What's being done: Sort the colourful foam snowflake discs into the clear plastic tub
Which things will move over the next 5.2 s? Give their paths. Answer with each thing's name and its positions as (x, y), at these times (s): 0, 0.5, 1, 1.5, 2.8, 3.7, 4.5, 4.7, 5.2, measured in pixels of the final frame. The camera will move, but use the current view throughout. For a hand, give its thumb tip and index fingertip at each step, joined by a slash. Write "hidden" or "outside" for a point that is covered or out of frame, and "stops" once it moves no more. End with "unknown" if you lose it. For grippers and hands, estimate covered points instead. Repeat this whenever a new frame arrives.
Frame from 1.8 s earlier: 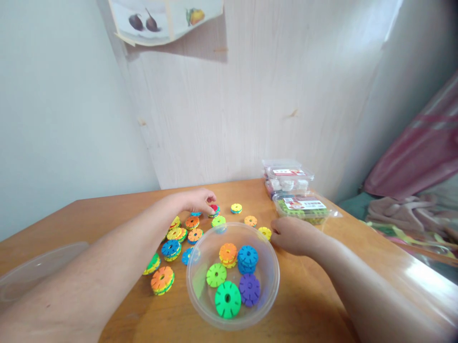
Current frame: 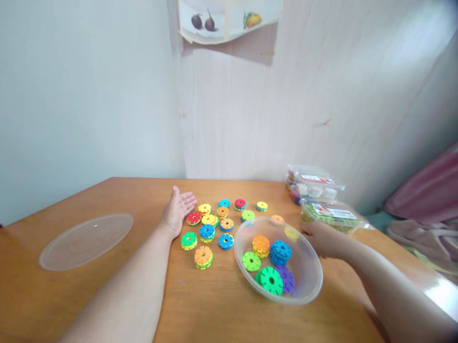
green snowflake disc: (189, 238) (189, 238) (189, 238) (188, 239) (265, 230) (274, 278) stops
right hand: (302, 238)/(307, 246) (305, 233)/(311, 240) (270, 210)/(277, 216) (190, 243)/(195, 233) (269, 231)/(264, 230) (280, 272)/(272, 271) (258, 227)/(253, 228) (231, 228)/(226, 226) (208, 259)/(205, 250)

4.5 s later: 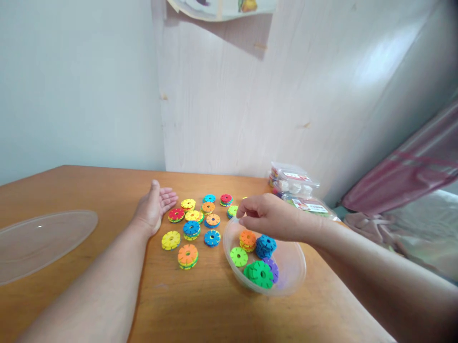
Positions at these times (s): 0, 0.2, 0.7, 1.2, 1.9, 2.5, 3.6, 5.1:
orange snowflake disc: hidden hidden (182, 256) (209, 224) (248, 234) (239, 235) stops
yellow snowflake disc: (193, 215) (193, 215) (193, 215) (193, 215) (193, 215) (193, 215) (211, 209) hidden
right hand: (246, 223)/(241, 224) (219, 225)/(213, 224) (192, 259)/(187, 250) (217, 234)/(214, 226) (255, 240)/(250, 232) (217, 219)/(214, 217) (214, 221)/(208, 209) (248, 227)/(255, 230)

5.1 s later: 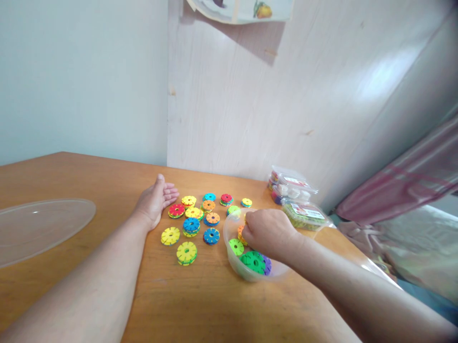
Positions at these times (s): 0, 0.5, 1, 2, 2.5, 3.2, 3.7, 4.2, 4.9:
yellow snowflake disc: hidden (249, 220) (247, 228) (249, 228) (248, 243) stops
orange snowflake disc: (212, 217) (212, 217) (212, 217) (212, 217) (212, 217) (212, 217) (212, 217) (210, 217) (224, 204)
right hand: (249, 227)/(255, 231) (257, 218)/(262, 227) (255, 223)/(253, 225) (255, 231)/(255, 227) (251, 222)/(250, 219) (245, 218)/(233, 218) (224, 217)/(222, 211) (210, 226)/(216, 215) (229, 214)/(225, 204)

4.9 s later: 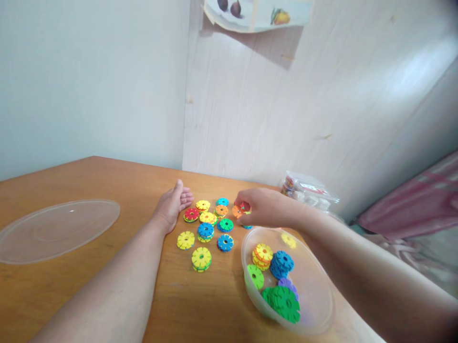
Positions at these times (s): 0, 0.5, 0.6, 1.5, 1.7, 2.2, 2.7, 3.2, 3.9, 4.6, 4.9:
orange snowflake disc: (238, 211) (268, 249) (263, 251) (263, 251) (263, 251) (263, 251) (263, 251) hidden hidden hidden hidden
orange snowflake disc: (221, 211) (221, 211) (221, 211) (221, 211) (221, 210) (240, 205) (265, 242) (261, 250) stops
yellow snowflake disc: (288, 240) (288, 240) (288, 240) (288, 240) (288, 240) (288, 240) (288, 240) (288, 240) (288, 236) (297, 222) (280, 237)
right hand: (243, 221)/(240, 210) (276, 256)/(270, 248) (277, 255)/(268, 244) (225, 217)/(223, 205) (224, 217)/(222, 207) (244, 214)/(240, 203) (277, 252)/(267, 238) (302, 224)/(300, 225) (283, 241)/(286, 234) (295, 228)/(297, 222) (285, 249)/(283, 236)

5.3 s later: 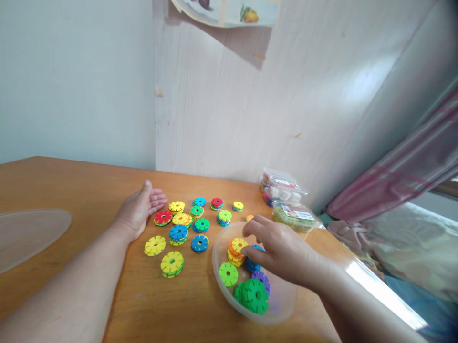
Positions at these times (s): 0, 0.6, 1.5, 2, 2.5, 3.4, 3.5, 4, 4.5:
yellow snowflake disc: (263, 232) (263, 232) (262, 233) (271, 215) (237, 246) (238, 246) (238, 246) hidden hidden
yellow snowflake disc: hidden hidden hidden (265, 234) (265, 231) (266, 227) (269, 220) (239, 244) (238, 244)
right hand: (250, 246)/(248, 239) (260, 234)/(267, 229) (259, 241)/(263, 237) (271, 224)/(273, 218) (251, 246)/(247, 239) (264, 232)/(271, 230) (266, 225)/(272, 223) (249, 250)/(245, 236) (273, 229)/(276, 231)

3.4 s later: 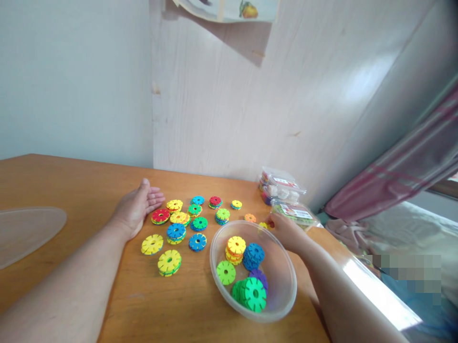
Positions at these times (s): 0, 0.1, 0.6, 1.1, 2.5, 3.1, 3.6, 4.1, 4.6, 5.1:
yellow snowflake disc: (264, 226) (268, 219) (238, 243) (236, 243) hidden hidden hidden hidden hidden hidden
yellow snowflake disc: (263, 234) (263, 234) (263, 234) (263, 234) (243, 239) (237, 243) stops
right hand: (263, 230)/(270, 228) (265, 224)/(271, 221) (247, 248)/(243, 235) (272, 227)/(274, 230) (253, 233)/(249, 235) (256, 243)/(254, 243) (256, 239)/(252, 239) (254, 241)/(250, 238) (251, 220)/(249, 221) (228, 221)/(223, 210)

